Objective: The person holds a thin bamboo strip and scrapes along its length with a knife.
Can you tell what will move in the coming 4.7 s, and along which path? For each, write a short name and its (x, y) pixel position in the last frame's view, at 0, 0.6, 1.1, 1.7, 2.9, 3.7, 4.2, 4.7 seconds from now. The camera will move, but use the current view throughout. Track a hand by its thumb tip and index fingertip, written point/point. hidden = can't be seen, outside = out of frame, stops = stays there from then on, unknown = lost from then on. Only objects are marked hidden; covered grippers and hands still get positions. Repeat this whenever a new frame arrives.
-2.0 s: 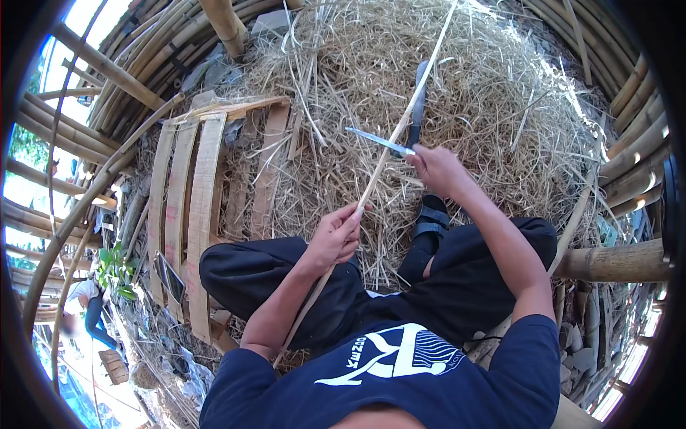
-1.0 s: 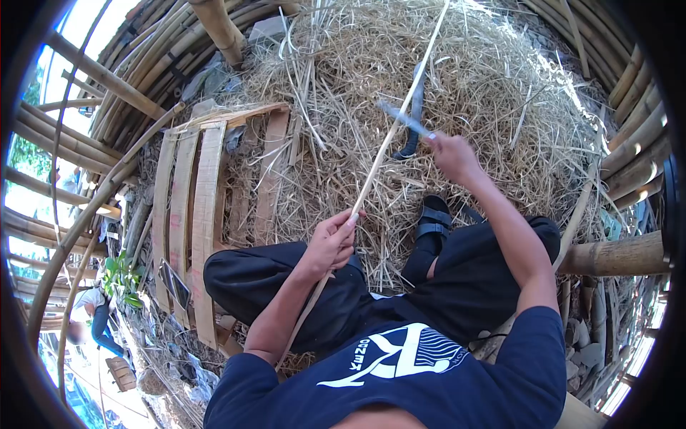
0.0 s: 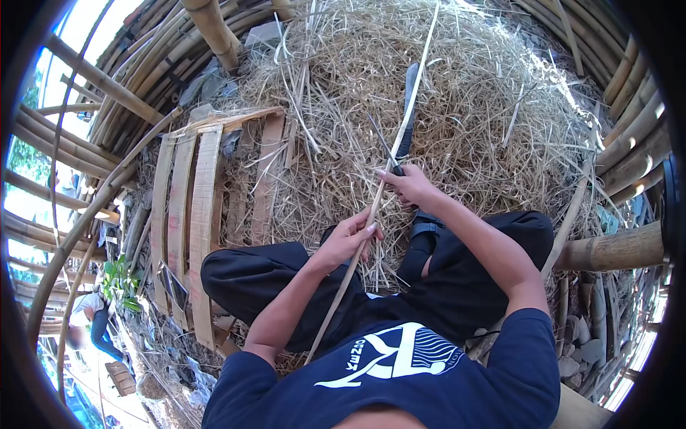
long thin bamboo strip: (386, 175) (381, 177) (367, 180) (366, 179) (359, 176) stops
small knife with dark handle: (388, 151) (405, 141) (378, 171) (384, 167) (362, 193) (368, 176) (386, 147) (396, 154)
left hand: (375, 225)/(377, 205) (365, 221)/(374, 228) (352, 215)/(365, 214) (353, 212)/(364, 213) (352, 212)/(355, 210) (352, 211)/(354, 205) (352, 215)/(350, 202) (352, 211)/(354, 198)
right hand: (379, 172)/(389, 185) (404, 147)/(406, 163) (394, 176)/(403, 178) (399, 169)/(409, 170) (380, 193)/(392, 193) (385, 184)/(396, 189) (406, 151)/(413, 155) (389, 152)/(397, 167)

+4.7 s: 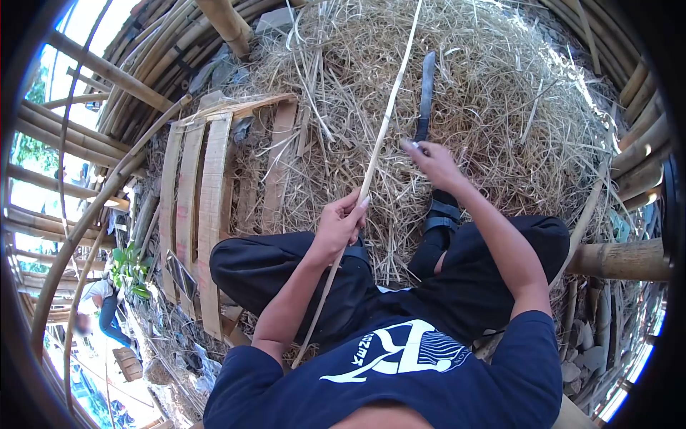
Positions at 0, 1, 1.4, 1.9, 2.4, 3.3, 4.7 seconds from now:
long thin bamboo strip: (373, 164) (379, 174) stops
small knife with dark handle: (413, 146) (406, 143) (400, 131) (397, 136) (395, 143) (393, 138) (360, 184)
left hand: (366, 204)/(368, 190) (365, 208)/(372, 213) (367, 213)/(367, 218) (363, 214)/(361, 220) (366, 216)/(362, 222) (364, 212)/(361, 221) (368, 207)/(366, 213)
right hand: (405, 144)/(413, 159) (400, 143)/(405, 155) (410, 141)/(420, 158) (406, 139)/(428, 159) (406, 142)/(422, 163) (407, 142)/(415, 165) (366, 186)/(391, 203)

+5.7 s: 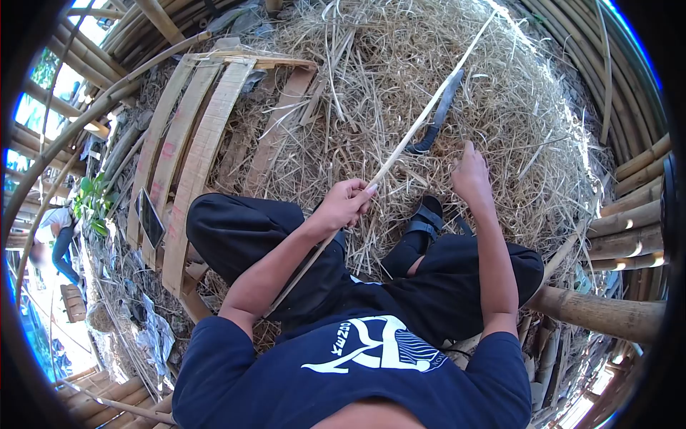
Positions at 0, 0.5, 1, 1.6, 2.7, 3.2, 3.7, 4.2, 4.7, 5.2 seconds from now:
small knife with dark handle: (404, 144) (420, 133) (404, 136) (418, 133) (423, 127) (422, 122) (417, 131) (382, 153) (411, 135) (417, 131)
right hand: (457, 158)/(466, 148) (431, 147)/(430, 153) (416, 135)/(423, 154) (425, 138)/(431, 160) (431, 128)/(438, 150) (429, 129)/(431, 151) (427, 133)/(432, 156) (394, 155)/(402, 171) (420, 138)/(428, 159) (424, 134)/(427, 154)

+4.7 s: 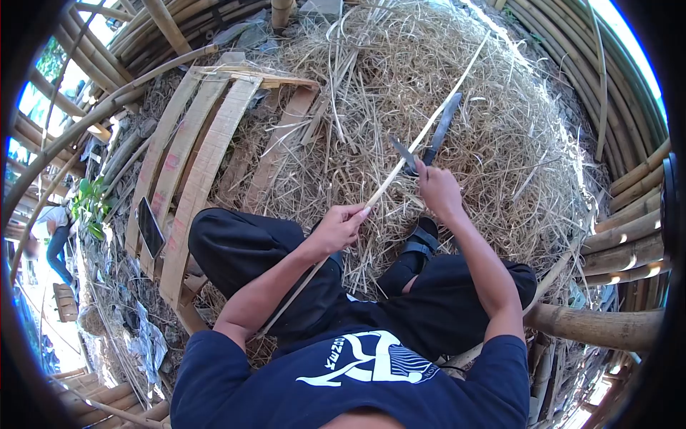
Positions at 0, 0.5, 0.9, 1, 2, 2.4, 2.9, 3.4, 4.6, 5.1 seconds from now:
small knife with dark handle: (409, 159) (415, 155) (408, 162) (422, 143) (409, 157) (408, 156) (405, 157) (394, 155) (415, 158) (411, 157)
left hand: (367, 212)/(377, 212) (370, 213)/(380, 214) (367, 214)/(376, 216) (373, 212)/(382, 213) (371, 211)/(380, 212) (372, 214)/(379, 215) (372, 215)/(380, 214) (368, 207)/(376, 210) (378, 218)/(382, 215) (378, 221)/(383, 215)
right hand: (419, 162)/(426, 182) (422, 158)/(425, 177) (422, 163)/(425, 181) (428, 157)/(428, 177) (420, 162)/(422, 160) (407, 162)/(417, 162) (408, 159)/(414, 170) (401, 166)/(401, 178) (412, 168)/(421, 173) (408, 167)/(421, 174)

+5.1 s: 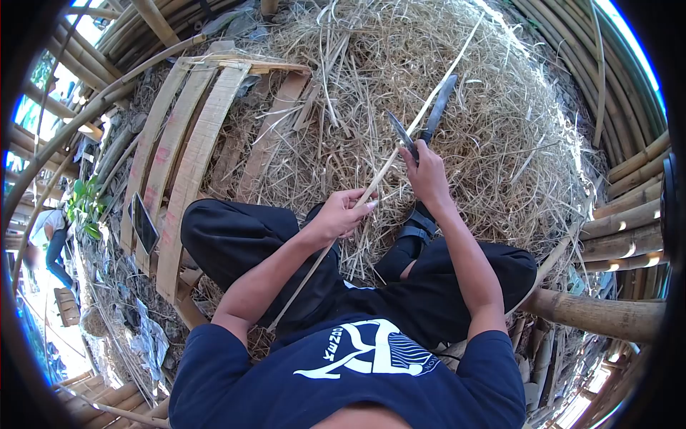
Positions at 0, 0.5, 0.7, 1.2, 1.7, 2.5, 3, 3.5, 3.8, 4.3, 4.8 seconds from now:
small knife with dark handle: (406, 139) (401, 139) (401, 137) (412, 146) (383, 164) (375, 185) (376, 179) (407, 160) (426, 147) (371, 183) (424, 158)
left hand: (373, 206)/(378, 199) (373, 204)/(378, 199) (372, 204)/(379, 199) (373, 202)/(376, 196) (367, 199)/(366, 196) (367, 194)/(372, 197) (368, 190)/(370, 194) (362, 196)/(369, 196) (370, 195)/(377, 194) (365, 196)/(363, 196) (362, 201)/(366, 201)
right hand: (403, 149)/(417, 156) (404, 147)/(411, 154) (405, 145)/(410, 154) (411, 166)/(412, 160) (395, 178)/(400, 167) (382, 200)/(390, 203) (388, 186)/(396, 188) (442, 166)/(446, 168) (420, 157)/(426, 169) (381, 198)/(392, 199) (434, 158)/(438, 163)

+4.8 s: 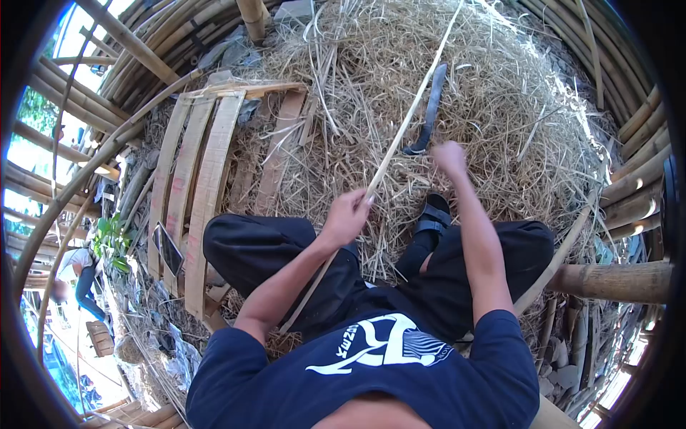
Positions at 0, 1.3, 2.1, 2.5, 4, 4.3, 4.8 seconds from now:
small knife with dark handle: (427, 151) (375, 187) (391, 179) (374, 190) (375, 176) (364, 191) (382, 163)
left hand: (367, 201)/(372, 200) (364, 202)/(361, 200) (375, 196)/(373, 208) (370, 199)/(364, 204) (360, 197)/(357, 202) (362, 200)/(356, 204) (356, 202)/(351, 205)
right hand: (436, 149)/(441, 153) (388, 192)/(396, 190) (400, 192)/(406, 191) (387, 203)/(396, 202) (389, 187)/(399, 188) (381, 200)/(390, 204) (401, 165)/(409, 168)

